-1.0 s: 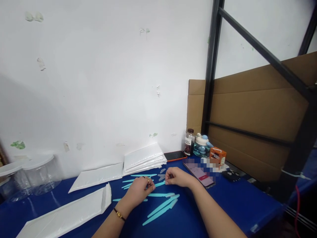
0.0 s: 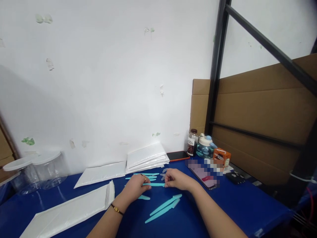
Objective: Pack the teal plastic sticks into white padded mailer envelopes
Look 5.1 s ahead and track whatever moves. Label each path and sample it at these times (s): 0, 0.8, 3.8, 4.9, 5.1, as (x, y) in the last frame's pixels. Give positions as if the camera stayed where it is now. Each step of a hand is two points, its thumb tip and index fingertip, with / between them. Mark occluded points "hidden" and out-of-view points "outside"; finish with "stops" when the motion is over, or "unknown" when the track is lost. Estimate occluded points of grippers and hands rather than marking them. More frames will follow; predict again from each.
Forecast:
teal plastic stick: hidden hidden (161, 214) (147, 196) (148, 195)
left hand: (150, 187)/(149, 186) (147, 188)/(147, 188) (157, 204)/(154, 199) (145, 200)/(144, 192) (145, 198)/(144, 196)
right hand: (166, 187)/(167, 185) (157, 187)/(155, 188) (183, 197)/(178, 186) (167, 179)/(167, 177) (166, 183)/(165, 182)

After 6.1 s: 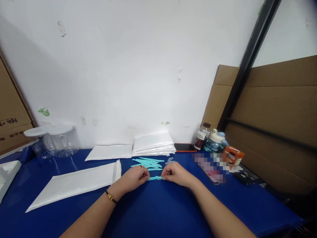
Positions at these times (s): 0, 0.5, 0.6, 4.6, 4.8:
small clear plastic cap: (162, 178) (162, 177) (164, 170) (164, 185) (164, 185)
left hand: (148, 177)/(147, 181) (149, 176)/(147, 181) (147, 171)/(145, 178) (140, 175)/(142, 165) (150, 174)/(150, 169)
right hand: (164, 179)/(162, 179) (165, 178)/(165, 178) (167, 171)/(167, 172) (191, 170)/(188, 166) (181, 183)/(177, 179)

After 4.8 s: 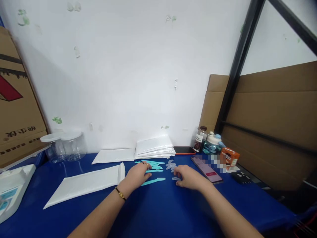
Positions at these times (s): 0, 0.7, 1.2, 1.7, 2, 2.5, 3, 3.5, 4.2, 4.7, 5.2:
teal plastic stick: (152, 171) (152, 173) (153, 178) (153, 178) (153, 178) (153, 178) (153, 178) (153, 178) hidden hidden hidden
teal plastic stick: hidden hidden hidden (150, 171) (153, 169) (154, 168) (153, 182) (153, 182) hidden hidden hidden
teal plastic stick: hidden hidden hidden hidden hidden hidden hidden (148, 172) (155, 175) (152, 176) (152, 176)
small clear plastic cap: (175, 178) (162, 172) (163, 177) (163, 177) (163, 177) (163, 177) hidden hidden hidden hidden hidden
small clear plastic cap: hidden hidden hidden (169, 168) (167, 168) (163, 167) (166, 179) (166, 179) hidden hidden hidden
small clear plastic cap: hidden hidden hidden hidden hidden hidden hidden (173, 167) (160, 175) (163, 177) hidden
left hand: (151, 173)/(151, 169) (149, 173)/(148, 175) (150, 172)/(151, 170) (149, 169)/(149, 171) (151, 166)/(151, 170) (151, 167)/(150, 170) (148, 170)/(148, 169) (145, 171)/(146, 172) (154, 175)/(154, 176) (146, 167)/(148, 165) (146, 167)/(151, 162)
right hand: (180, 182)/(176, 178) (166, 172)/(164, 173) (176, 163)/(172, 163) (172, 171)/(171, 172) (168, 168)/(168, 168) (164, 168)/(164, 166) (166, 174)/(166, 172) (174, 169)/(174, 169) (162, 174)/(161, 175) (172, 168)/(170, 168) (169, 166)/(167, 169)

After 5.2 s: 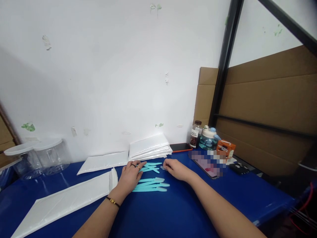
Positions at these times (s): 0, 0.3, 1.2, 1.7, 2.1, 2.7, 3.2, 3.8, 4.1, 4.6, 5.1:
teal plastic stick: (145, 170) (146, 171) (150, 177) (151, 181) hidden hidden hidden hidden hidden hidden hidden
teal plastic stick: hidden hidden hidden hidden hidden hidden hidden (144, 168) (145, 173) (149, 174) (150, 174)
small clear plastic cap: (163, 167) (162, 168) (158, 175) (163, 178) hidden hidden hidden hidden hidden hidden hidden
small clear plastic cap: hidden hidden hidden (170, 162) (170, 168) (164, 169) (163, 172) (162, 174) hidden hidden hidden
small clear plastic cap: hidden hidden hidden hidden hidden hidden hidden (164, 164) (164, 169) (160, 173) (160, 173)
left hand: (141, 171)/(147, 164) (142, 172)/(145, 170) (147, 176)/(146, 176) (141, 172)/(142, 172) (142, 173)/(143, 174) (142, 174)/(144, 175) (143, 174)/(144, 175) (142, 171)/(144, 168) (140, 172)/(143, 174) (144, 175)/(144, 176) (144, 169)/(144, 168)
right hand: (166, 167)/(165, 169) (165, 167)/(164, 170) (159, 174)/(158, 175) (176, 164)/(171, 163) (172, 172)/(171, 169) (170, 170)/(168, 171) (168, 173)/(168, 173) (166, 165)/(162, 164) (167, 168)/(164, 169) (165, 173)/(161, 173) (168, 164)/(164, 164)

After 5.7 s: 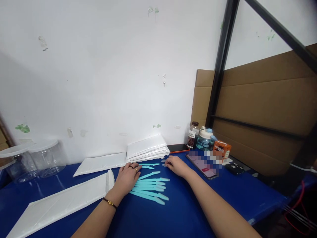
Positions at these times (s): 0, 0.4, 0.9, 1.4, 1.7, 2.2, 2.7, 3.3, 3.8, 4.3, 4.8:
white padded mailer envelope: (62, 206) (62, 206) (62, 206) (62, 206) (62, 206) (62, 206) (62, 206) (62, 206) (62, 206) (80, 202) (106, 197)
bunch of teal plastic sticks: (149, 188) (149, 188) (149, 188) (149, 188) (149, 188) (149, 188) (156, 186) (159, 175) (167, 163) (168, 170) (160, 155)
teal plastic stick: (144, 167) (144, 173) (147, 174) (148, 174) hidden hidden hidden hidden hidden hidden hidden
teal plastic stick: (148, 165) (148, 165) (148, 165) (149, 165) (147, 172) (148, 173) hidden hidden hidden hidden hidden
small clear plastic cap: (164, 164) (159, 169) (156, 172) (157, 172) hidden hidden hidden hidden hidden hidden hidden
small clear plastic cap: hidden hidden hidden (164, 160) (163, 164) (158, 171) hidden hidden hidden hidden hidden
left hand: (139, 171)/(143, 167) (139, 174)/(139, 175) (144, 174)/(144, 176) (143, 172)/(145, 166) (141, 173)/(143, 173) (141, 173)/(143, 175) (151, 202)/(152, 179) (151, 183)/(151, 175) (167, 178)/(161, 157) unknown
right hand: (167, 165)/(166, 167) (163, 169)/(160, 169) (159, 172)/(157, 173) (169, 162)/(164, 160) (167, 163)/(164, 166) (161, 169)/(158, 172) (166, 161)/(164, 159) (168, 154)/(165, 153) (160, 158)/(160, 159) (160, 160)/(160, 158) (163, 142)/(162, 144)

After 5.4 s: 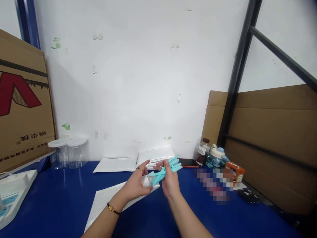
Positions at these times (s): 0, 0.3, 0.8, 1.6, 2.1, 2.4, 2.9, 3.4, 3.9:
white padded mailer envelope: (119, 198) (116, 211) (126, 202) (127, 196) (127, 204) (129, 198) (134, 192) (132, 188) (134, 176)
bunch of teal plastic sticks: (165, 171) (161, 176) (167, 172) (174, 165) (179, 168) (178, 169) (170, 164) (163, 160) (159, 142)
left hand: (150, 187)/(150, 160) (134, 222)/(145, 173) (141, 209)/(148, 171) (143, 212)/(152, 166) (142, 218)/(155, 178) (144, 198)/(151, 169) (146, 187)/(148, 162) (144, 178)/(141, 157) (143, 178)/(135, 153)
right hand: (166, 160)/(163, 161) (159, 164)/(158, 168) (166, 160)/(166, 163) (173, 154)/(172, 156) (178, 157)/(178, 160) (177, 158)/(177, 160) (166, 157)/(164, 157) (157, 153)/(156, 155) (151, 137)/(151, 140)

